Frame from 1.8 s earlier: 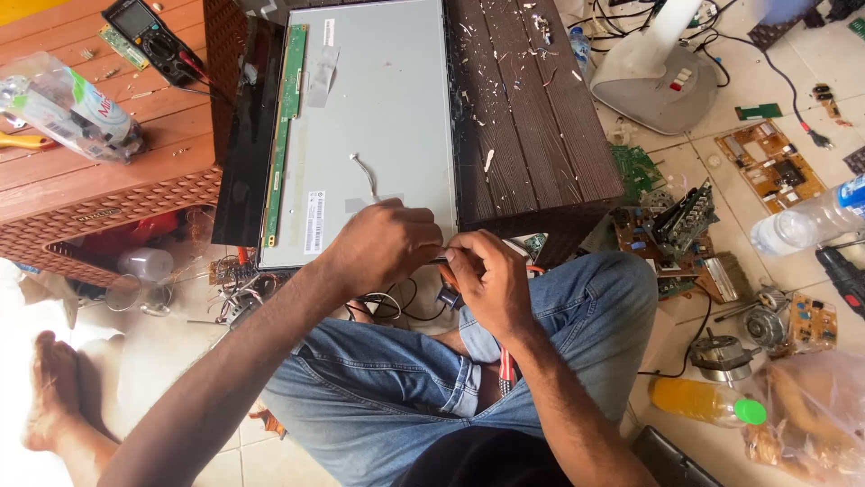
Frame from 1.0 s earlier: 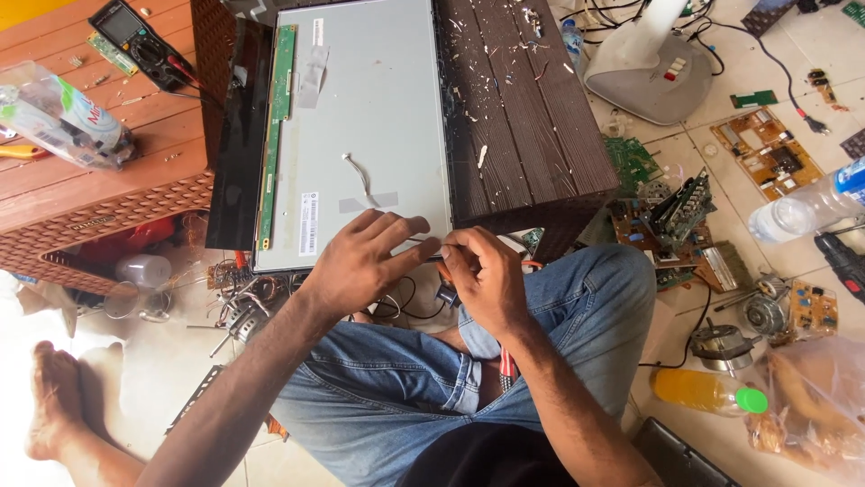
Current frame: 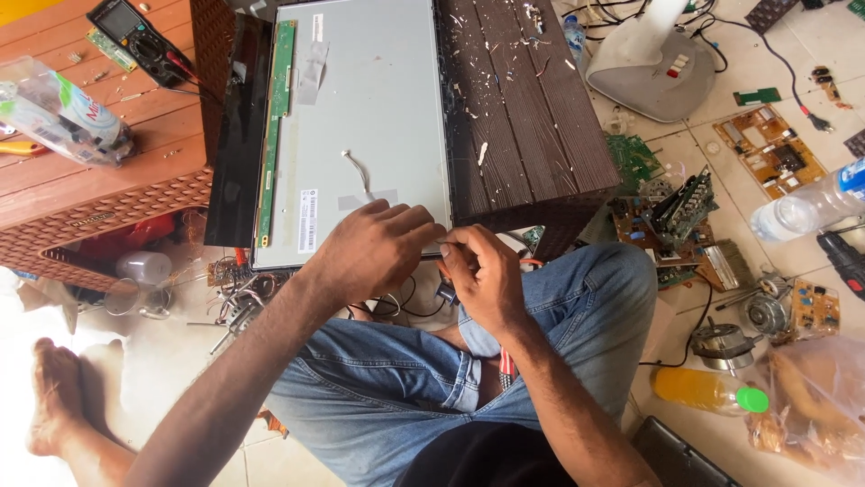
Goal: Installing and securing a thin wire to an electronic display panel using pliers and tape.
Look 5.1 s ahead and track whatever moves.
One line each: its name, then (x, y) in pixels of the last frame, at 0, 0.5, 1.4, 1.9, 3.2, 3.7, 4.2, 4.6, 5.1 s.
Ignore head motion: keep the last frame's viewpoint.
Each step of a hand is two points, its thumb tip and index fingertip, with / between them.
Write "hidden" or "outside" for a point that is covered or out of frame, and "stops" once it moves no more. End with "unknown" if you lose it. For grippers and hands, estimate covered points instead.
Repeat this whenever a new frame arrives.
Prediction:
thin cable with white connector: (368, 189) (368, 190) (370, 196) (365, 196) (361, 196) (358, 196) (354, 196) (353, 199) (351, 210)
left hand: (414, 242)/(426, 241) (434, 249)/(423, 246) (426, 243)/(430, 239) (415, 237)/(416, 236) (413, 248)/(413, 238) (417, 244)/(414, 241) (411, 247)/(412, 227) (354, 234)/(350, 216) (394, 243)/(380, 242)
right hand: (443, 246)/(443, 248) (444, 246)/(442, 249) (441, 246)/(442, 248) (440, 243)/(440, 248) (441, 244)/(440, 244) (437, 244)/(439, 245) (439, 246)/(440, 240) (490, 288)/(486, 285) (506, 307)/(503, 299)

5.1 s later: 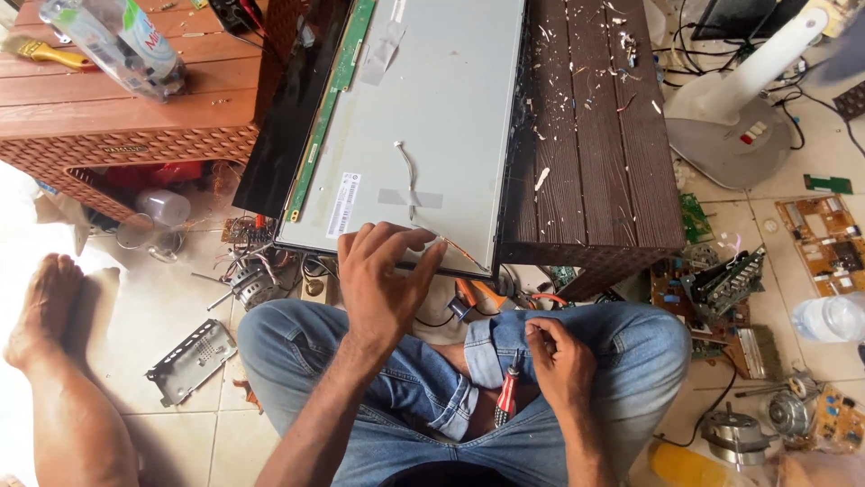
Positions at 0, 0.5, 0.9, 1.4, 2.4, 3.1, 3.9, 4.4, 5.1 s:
orange-handled pliers: (545, 298) (545, 298) (545, 298) (545, 298) (564, 319) (470, 348) (471, 314) (463, 290) (459, 287)
left hand: (447, 248)/(432, 243) (446, 243)/(440, 248) (444, 266)/(433, 264) (438, 256)/(426, 253) (430, 271)/(428, 271) (436, 276)/(434, 270) (437, 268)/(429, 263) (442, 267)/(433, 269) (446, 276)/(439, 279)
right hand: (531, 336)/(530, 327) (511, 360)/(522, 370) (515, 353)/(524, 357) (597, 297)/(596, 291) (551, 318)/(558, 315) (494, 367)/(466, 331) (465, 344)/(448, 308) (447, 316)/(445, 304) (444, 299)/(437, 311)

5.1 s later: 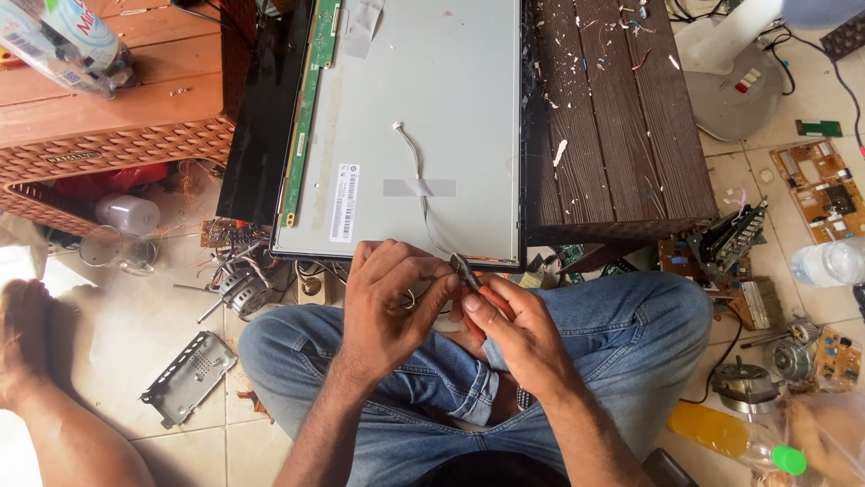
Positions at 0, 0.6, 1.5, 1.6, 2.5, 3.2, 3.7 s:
orange-handled pliers: (476, 287) (472, 283) (504, 322) (504, 328) (467, 364) (425, 376) (425, 369)
thin cable with white connector: (422, 195) (424, 195) (421, 195) (421, 195) (421, 194) (441, 203) (441, 203)
left hand: (458, 275)/(451, 279) (459, 275)/(450, 281) (408, 262)/(406, 256) (407, 259)/(402, 232) (461, 252)/(458, 251) (309, 324)/(310, 309) (348, 322)/(347, 312)
right hand: (458, 299)/(451, 312) (468, 291)/(459, 309) (503, 333)/(487, 340) (499, 345)/(486, 351) (456, 380)/(456, 384) (427, 387)/(423, 358) (425, 391)/(423, 348)

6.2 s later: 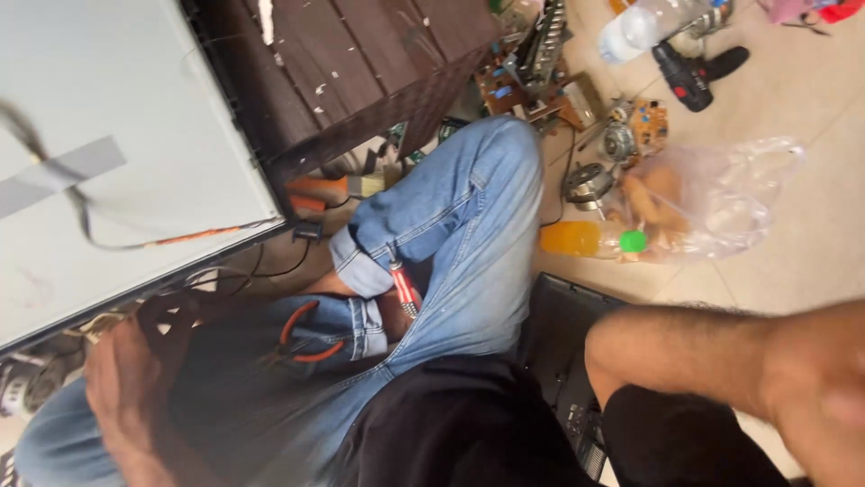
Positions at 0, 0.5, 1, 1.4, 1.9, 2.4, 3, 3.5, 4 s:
left hand: (197, 295)/(189, 290) (193, 307)/(181, 304) (194, 330)/(187, 312) outside outside outside (40, 484)/(12, 464) outside outside
right hand: outside/(846, 387) (655, 168)/(653, 168) (455, 220)/(453, 210) (382, 237)/(379, 229) (359, 277)/(355, 265) (200, 473)/(144, 418) (326, 367)/(294, 348) (353, 283)/(338, 294) (430, 255)/(389, 268)

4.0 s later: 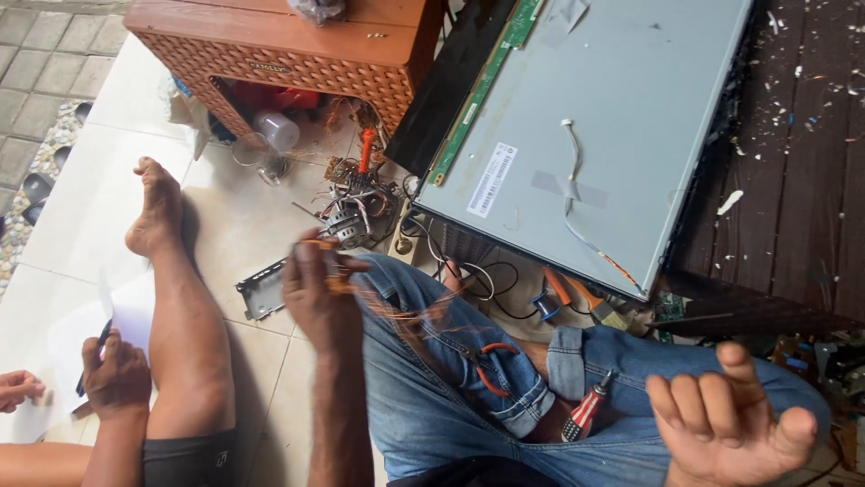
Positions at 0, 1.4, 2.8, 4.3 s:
orange copper wire coil: (328, 264) (346, 254) (308, 292) (338, 340)
left hand: (304, 249)/(310, 232) (321, 234)/(333, 216) (295, 274)/(297, 279) (536, 305)/(548, 308)
right hand: (773, 408)/(724, 383) (529, 359)/(508, 331) (802, 421)/(774, 399) (712, 402)/(697, 385)

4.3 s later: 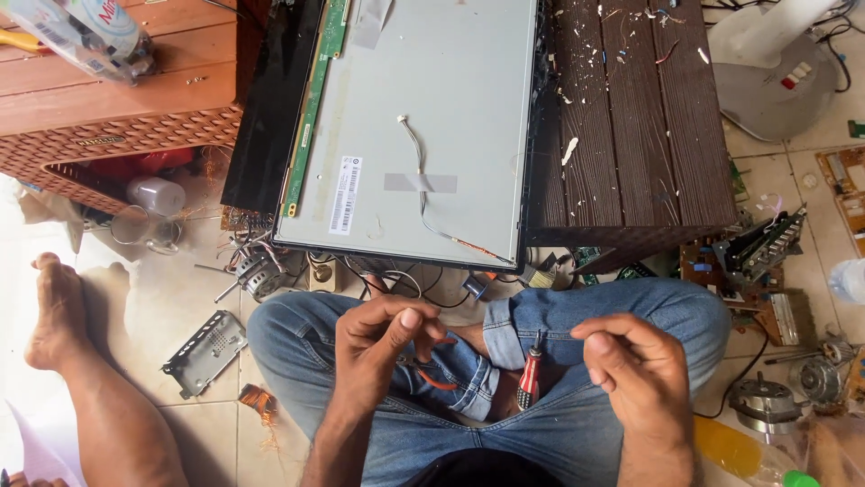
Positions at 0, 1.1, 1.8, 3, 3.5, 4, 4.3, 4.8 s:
grey LCD display panel: (416, 115) (416, 115) (416, 115) (449, 91) (486, 99) (475, 99) stops
thin cable with white connector: (423, 193) (423, 193) (423, 193) (442, 175) (500, 191) (491, 195) (490, 189) (489, 186)
thin copper wire strand: (507, 331) (514, 314) (511, 279) (495, 263) (568, 261) (498, 270) (494, 255) (494, 253)
left hand: (413, 313)/(430, 310) (517, 329)/(512, 313) (514, 247)/(522, 226) (458, 225)/(463, 213) (509, 240)/(524, 228) (458, 156)/(464, 151) (443, 128)/(427, 129) (427, 130)/(418, 128)
right hand: (598, 347)/(582, 336) (515, 336)/(511, 326) (523, 302)/(519, 301) (511, 286)/(503, 277) (584, 276)/(577, 267) (515, 280)/(506, 266) (501, 268)/(494, 256) (501, 267)/(495, 253)

